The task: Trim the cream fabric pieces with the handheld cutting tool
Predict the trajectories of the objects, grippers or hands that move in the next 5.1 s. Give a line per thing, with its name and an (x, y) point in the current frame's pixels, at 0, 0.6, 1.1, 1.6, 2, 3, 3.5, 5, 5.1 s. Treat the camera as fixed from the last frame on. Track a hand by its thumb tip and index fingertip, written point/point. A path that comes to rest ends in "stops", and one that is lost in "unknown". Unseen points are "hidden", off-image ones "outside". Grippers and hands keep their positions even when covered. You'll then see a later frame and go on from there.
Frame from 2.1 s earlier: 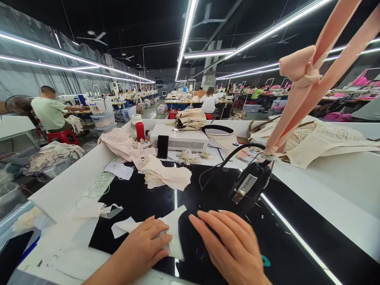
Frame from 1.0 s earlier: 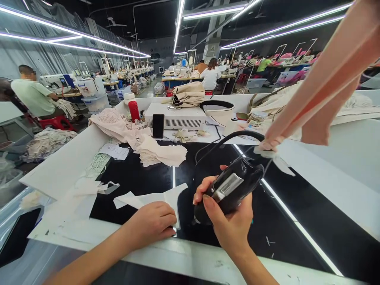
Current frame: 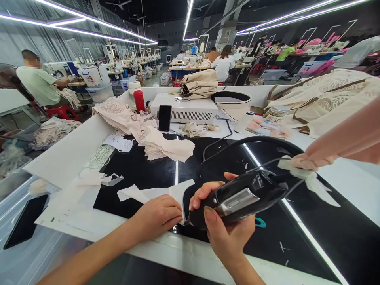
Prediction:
black handheld cutting tool: (237, 200) (237, 200) (238, 197) (238, 197) (237, 196) (236, 193) (231, 199) (239, 164) (239, 162)
cream fabric piece: (163, 196) (163, 195) (162, 195) (163, 195) (162, 195) (162, 195) (165, 196) (149, 206) (149, 206)
left hand: (184, 217)/(183, 221) (182, 216)/(184, 220) (178, 224)/(183, 221) (178, 224)/(183, 220) (179, 225)/(183, 220) (179, 224)/(184, 221) (176, 225)/(181, 218) (185, 204)/(193, 201) (186, 204)/(194, 201)
right hand: (207, 200)/(226, 176) (206, 200)/(226, 178) (206, 199)/(225, 177) (205, 199)/(225, 176) (206, 197)/(224, 176) (204, 193)/(225, 172) (199, 199)/(221, 177) (210, 165)/(224, 163) (211, 165)/(224, 163)

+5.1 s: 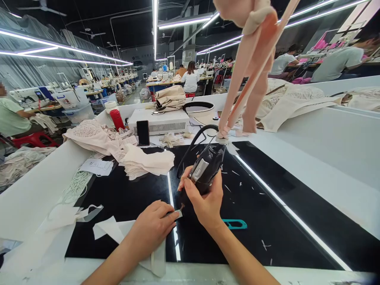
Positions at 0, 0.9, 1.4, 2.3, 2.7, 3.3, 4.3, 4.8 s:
black handheld cutting tool: (205, 169) (209, 177) (207, 176) (198, 175) (205, 176) (204, 184) (211, 185) (207, 182)
left hand: (173, 220)/(180, 214) (167, 227)/(173, 224) (167, 227)/(173, 226) (168, 229)/(173, 229) (167, 228)/(172, 229) (167, 229)/(172, 231) (162, 231)/(170, 228) (157, 231)/(165, 226)
right hand: (184, 176)/(194, 172) (185, 184)/(198, 175) (185, 180)/(199, 176) (175, 181)/(188, 174) (183, 181)/(196, 176) (181, 187)/(194, 177) (186, 189)/(200, 177) (184, 187)/(197, 183)

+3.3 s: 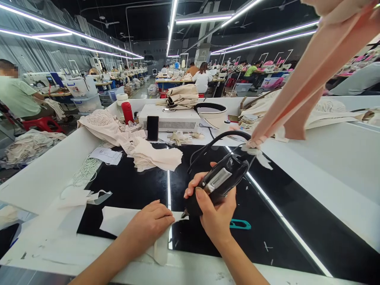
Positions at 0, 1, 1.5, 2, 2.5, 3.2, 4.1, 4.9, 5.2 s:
black handheld cutting tool: (218, 182) (226, 184) (220, 180) (223, 191) (226, 201) (208, 184) (197, 176) (194, 171) (213, 184)
cream fabric piece: (138, 221) (137, 221) (137, 221) (138, 218) (141, 217) (144, 218) (144, 218) (144, 216) (157, 221)
left hand: (171, 221)/(176, 224) (167, 222)/(174, 220) (162, 221)/(170, 218) (154, 224)/(168, 216) (167, 230)/(174, 219) (182, 248)/(177, 224) (179, 249)/(175, 226) (167, 237)/(171, 222) (138, 221)/(157, 213)
right hand: (194, 183)/(207, 174) (199, 185)/(215, 175) (195, 183)/(210, 180) (195, 190)/(212, 186) (195, 200)/(214, 190) (184, 185)/(200, 173) (172, 181)/(188, 170) (173, 176)/(187, 171) (190, 185)/(206, 168)

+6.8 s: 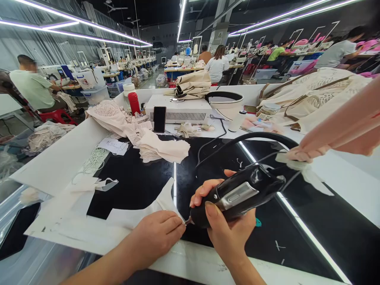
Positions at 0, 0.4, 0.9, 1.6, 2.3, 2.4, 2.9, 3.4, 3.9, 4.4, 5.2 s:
black handheld cutting tool: (236, 196) (238, 197) (238, 194) (229, 181) (227, 183) (230, 185) (229, 187) (227, 180) (222, 173) (216, 175) (215, 178)
cream fabric piece: (156, 208) (155, 208) (153, 208) (154, 209) (157, 217) (158, 216) (164, 218) (165, 218) (165, 217) (165, 220) (166, 225)
left hand: (180, 231)/(185, 227) (175, 226)/(181, 222) (174, 226)/(182, 223) (174, 223)/(184, 222) (185, 241)/(186, 224) (184, 238)/(182, 221) (171, 224)/(176, 217) (172, 229)/(178, 218) (173, 227)/(178, 219) (175, 221)/(176, 216) (166, 215)/(171, 211)
right hand: (203, 194)/(226, 173) (207, 195)/(226, 174) (206, 194)/(226, 173) (198, 183)/(216, 165) (196, 184)/(214, 166) (198, 186)/(216, 167) (198, 188)/(216, 168) (198, 181)/(217, 163) (191, 174)/(211, 159) (188, 176)/(207, 159) (187, 179)/(207, 161)

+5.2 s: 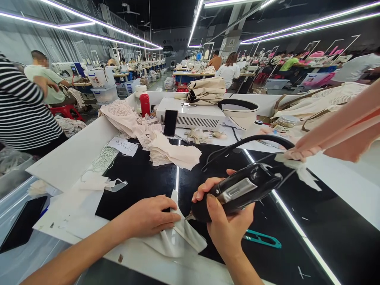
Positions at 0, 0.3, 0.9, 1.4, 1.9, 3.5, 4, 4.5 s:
black handheld cutting tool: (235, 192) (238, 187) (227, 180) (221, 177) (237, 168) stops
cream fabric piece: (173, 234) (176, 233) (176, 236) (171, 236) (180, 209) (175, 228) (176, 239) (175, 245)
teal thread snips: (259, 238) (259, 238) (259, 238) (259, 238) hidden hidden hidden (207, 243)
left hand: (174, 223)/(179, 219) (175, 224)/(179, 220) (176, 225)/(181, 219) (178, 226)/(182, 218) (181, 213)/(180, 206) (191, 224)/(184, 221) (200, 233)/(196, 234) (197, 242)/(196, 248)
right hand: (204, 190)/(228, 173) (206, 184)/(229, 169) (198, 178)/(219, 165) (196, 172)/(213, 161) (211, 171)/(223, 166) unknown

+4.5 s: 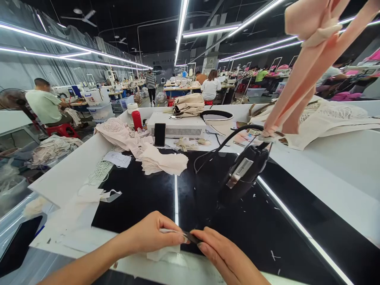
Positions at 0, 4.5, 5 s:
cream fabric piece: (166, 246) hidden (167, 214)
teal thread snips: (192, 238) (224, 212) hidden

